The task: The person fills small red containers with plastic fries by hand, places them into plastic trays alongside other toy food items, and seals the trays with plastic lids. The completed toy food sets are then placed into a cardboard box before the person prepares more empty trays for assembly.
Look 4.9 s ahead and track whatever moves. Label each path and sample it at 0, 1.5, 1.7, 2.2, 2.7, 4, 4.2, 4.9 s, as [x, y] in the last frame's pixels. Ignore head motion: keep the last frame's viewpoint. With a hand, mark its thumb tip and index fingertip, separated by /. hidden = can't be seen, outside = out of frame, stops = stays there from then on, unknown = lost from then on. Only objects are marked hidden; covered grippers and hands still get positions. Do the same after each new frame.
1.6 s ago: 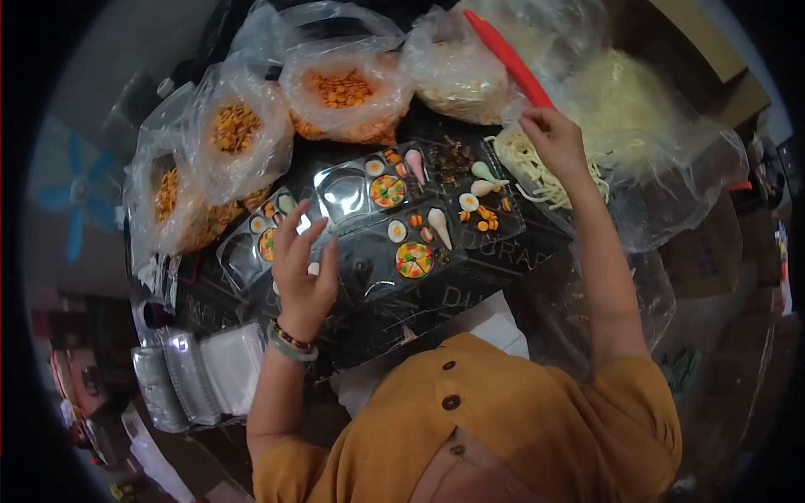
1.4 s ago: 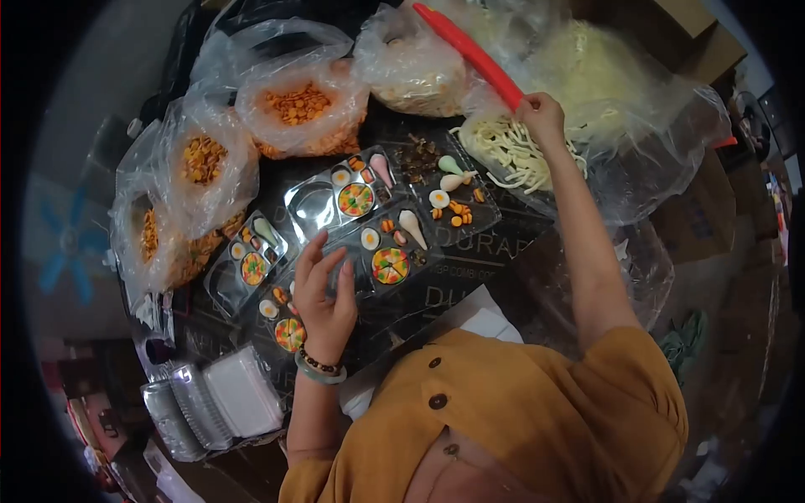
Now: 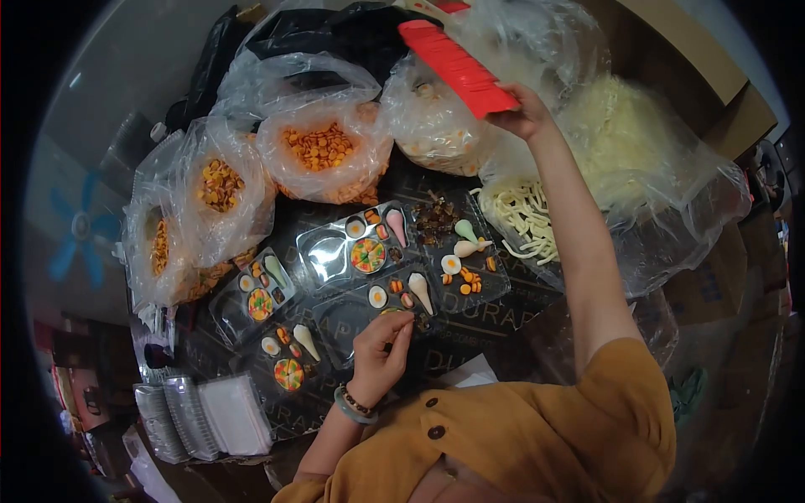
stack of red fry cartons: [455, 68] [387, 65] [392, 64] [390, 69] stops
red fry carton with yellow W: hidden hidden hidden hidden [467, 124] [527, 170] [542, 193] [537, 210]
bunch of pale plastic fries: hidden hidden hidden hidden hidden [582, 160] [577, 188] [554, 201]
left hand: [406, 327]/[410, 317] [403, 333]/[406, 325] [407, 333]/[410, 325] [423, 335]/[425, 326] [435, 239]/[418, 208] [531, 161]/[520, 152] [539, 181]/[533, 177] [542, 195]/[532, 191]
right hand: [498, 84]/[481, 83] [425, 84]/[432, 73] [430, 84]/[435, 82] [436, 85]/[441, 84] [486, 122]/[482, 116] [582, 165]/[580, 160] [580, 174]/[572, 172] [547, 214]/[546, 207]

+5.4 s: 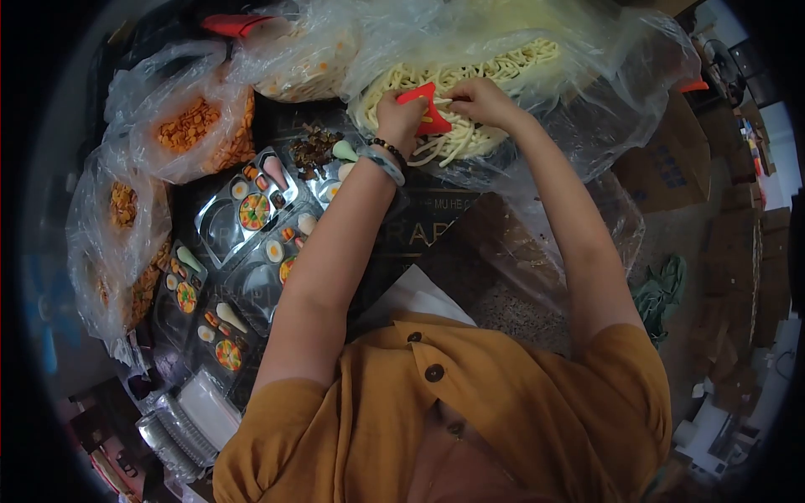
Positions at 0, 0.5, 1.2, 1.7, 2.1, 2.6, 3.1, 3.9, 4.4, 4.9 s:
red fry carton with yellow W: [424, 111] [427, 111] [426, 109] [424, 111] [400, 117] [342, 157] [272, 255] [240, 302] [212, 300] [191, 272]
bunch of pale plastic fries: [443, 106] [455, 121] [452, 101] [428, 90] [428, 107] [366, 146] [281, 243] [246, 290] [210, 286] [185, 259]
left hand: [428, 96]/[414, 93] [429, 90]/[421, 91] [432, 91]/[421, 91] [418, 82]/[424, 84] [412, 102]/[394, 94] [332, 135]/[331, 126] [254, 245]/[261, 216] [230, 296]/[222, 285] [200, 293]/[201, 288] [176, 270]/[180, 260]
right hand: [447, 109]/[438, 95] [473, 133]/[460, 119] [476, 68]/[479, 68] [428, 103]/[435, 93] [414, 86]/[417, 83] [343, 146]/[340, 134] [272, 238]/[254, 210] [249, 283]/[239, 272] [219, 298]/[216, 293] [195, 269]/[195, 265]

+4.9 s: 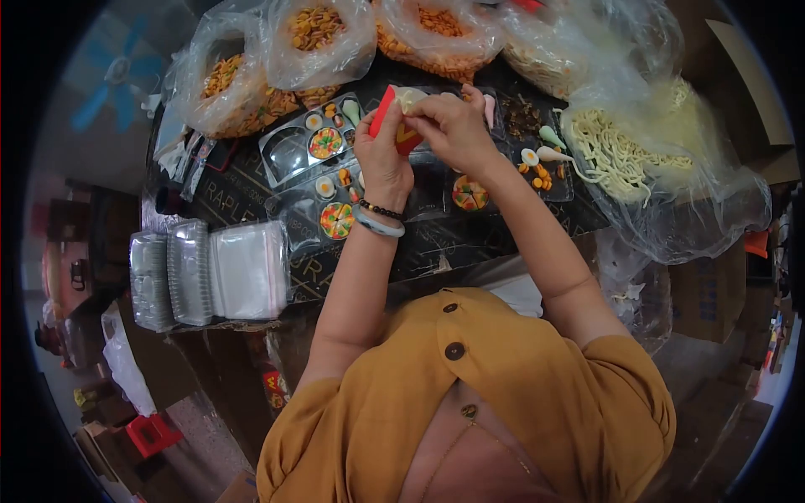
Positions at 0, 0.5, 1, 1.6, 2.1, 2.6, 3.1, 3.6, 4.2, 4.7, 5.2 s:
red fry carton with yellow W: [398, 118] [420, 119] [421, 114] [424, 123] [420, 124] [412, 123] stops
red fry carton with yellow W: hidden hidden hidden hidden hidden [563, 93] [588, 153] [600, 161] [597, 159] [597, 160] [610, 157]
left hand: [391, 104]/[385, 103] [423, 129]/[417, 97] [430, 132]/[413, 107] [429, 135]/[429, 109] [429, 133]/[423, 106] [551, 95]/[532, 67] [590, 147]/[583, 133] [600, 154]/[593, 142] [600, 154]/[592, 140] [599, 155]/[592, 141] [611, 150]/[606, 141]
right hand: [415, 118]/[415, 116] [418, 108]/[413, 105] [478, 60]/[481, 50] [548, 15]/[551, 15] [543, 15]/[548, 16] [583, 102]/[584, 99] [610, 154]/[621, 149] [623, 157]/[626, 150] [620, 163]/[624, 153] [615, 170]/[621, 166] [613, 161]/[612, 161]

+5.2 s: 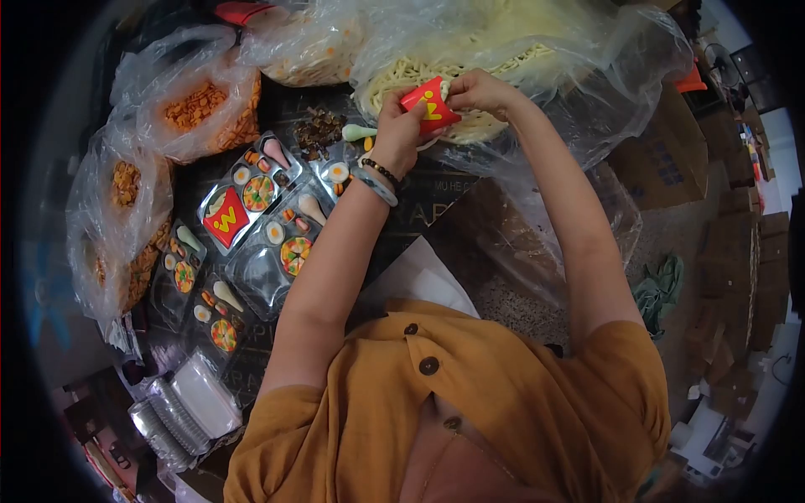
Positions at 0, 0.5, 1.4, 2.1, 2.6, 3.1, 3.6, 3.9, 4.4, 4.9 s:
red fry carton with yellow W: [430, 106] [427, 107] [420, 109] [403, 130] [310, 241] [259, 305] [264, 329] [244, 293] [264, 263] [267, 265]
bunch of pale plastic fries: [448, 91] [444, 89] [444, 102] [429, 127] [322, 214] [259, 287] [265, 313] [233, 273] [246, 263] [258, 256]
left hand: [424, 98]/[418, 90] [425, 82]/[433, 80] [415, 85]/[423, 82] [401, 117]/[383, 115] [297, 243]/[285, 237] [241, 315]/[236, 307] [248, 342]/[242, 336] [233, 320]/[225, 306] [278, 281]/[244, 270] [279, 280]/[246, 268]
right hand: [441, 105]/[442, 105] [438, 73]/[433, 56] [448, 81]/[445, 74] [418, 116]/[419, 108] [316, 249]/[308, 240] [261, 316]/[247, 313] [271, 344]/[265, 340] [236, 309]/[234, 303] [272, 212]/[266, 200] [281, 204]/[283, 190]

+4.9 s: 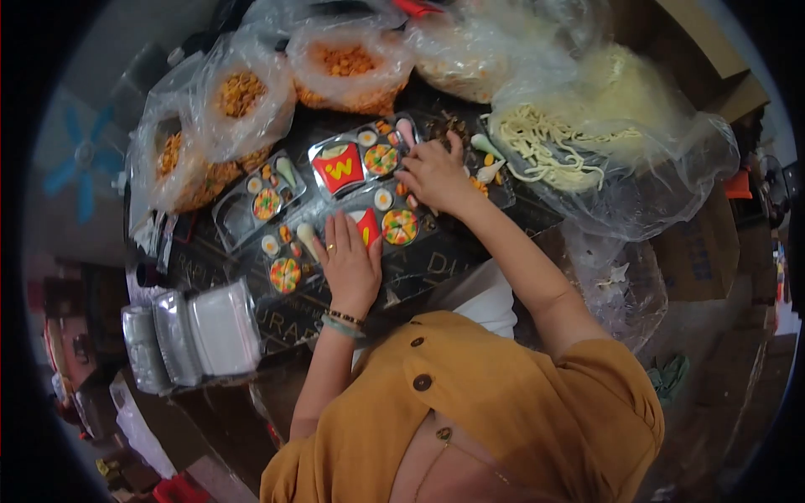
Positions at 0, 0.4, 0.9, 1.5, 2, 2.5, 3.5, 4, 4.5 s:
red fry carton with yellow W: hidden hidden hidden [507, 174] [538, 154] [529, 153] [530, 138] [527, 147] [544, 146]
bunch of pale plastic fries: hidden hidden hidden hidden hidden hidden [589, 130] [557, 145] [567, 144]
left hand: [375, 242]/[348, 219] [375, 246]/[353, 214] [360, 239]/[350, 208] [509, 167]/[501, 152] [541, 149]/[537, 139] [526, 143]/[520, 133] [528, 133]/[519, 121] [529, 141]/[519, 128] [542, 140]/[535, 130]
right hand: [405, 177]/[409, 167] [481, 33]/[483, 26] [460, 19]/[460, 16] [585, 151]/[584, 149] [560, 102]/[563, 87] [569, 142]/[579, 124] [585, 120]/[586, 124] [552, 150]/[565, 144] [566, 140]/[565, 138]

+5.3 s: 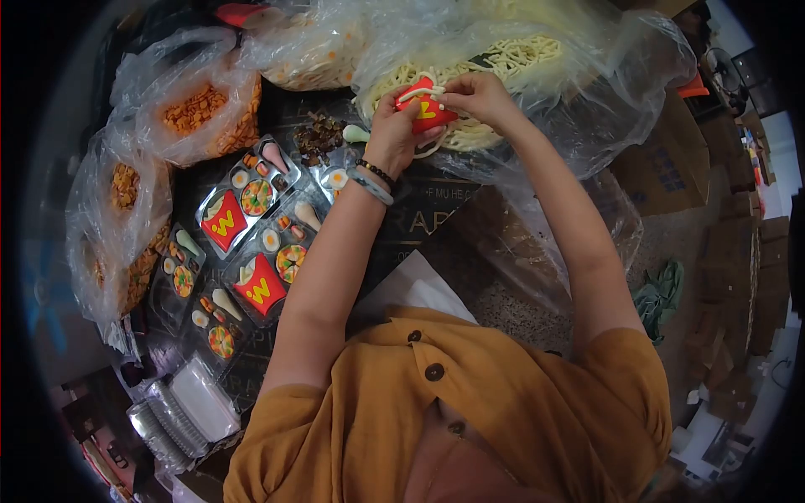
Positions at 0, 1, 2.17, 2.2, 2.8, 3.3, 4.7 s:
red fry carton with yellow W: [425, 107] [412, 121] [320, 241] [314, 247] [195, 361] [153, 306] [169, 298]
bunch of pale plastic fries: [435, 97] [441, 119] [332, 211] [327, 219] [192, 348] [140, 298] hidden
left hand: [416, 100]/[413, 90] [414, 103]/[417, 97] [325, 239]/[304, 223] [319, 246]/[298, 232] [191, 356]/[188, 352] [161, 319]/[138, 318] [176, 304]/[162, 289]
right hand: [442, 94]/[442, 98] [483, 76]/[495, 69] [337, 241]/[326, 229] [331, 246]/[322, 235] [203, 356]/[201, 352] [147, 300]/[150, 293] [183, 275]/[178, 274]

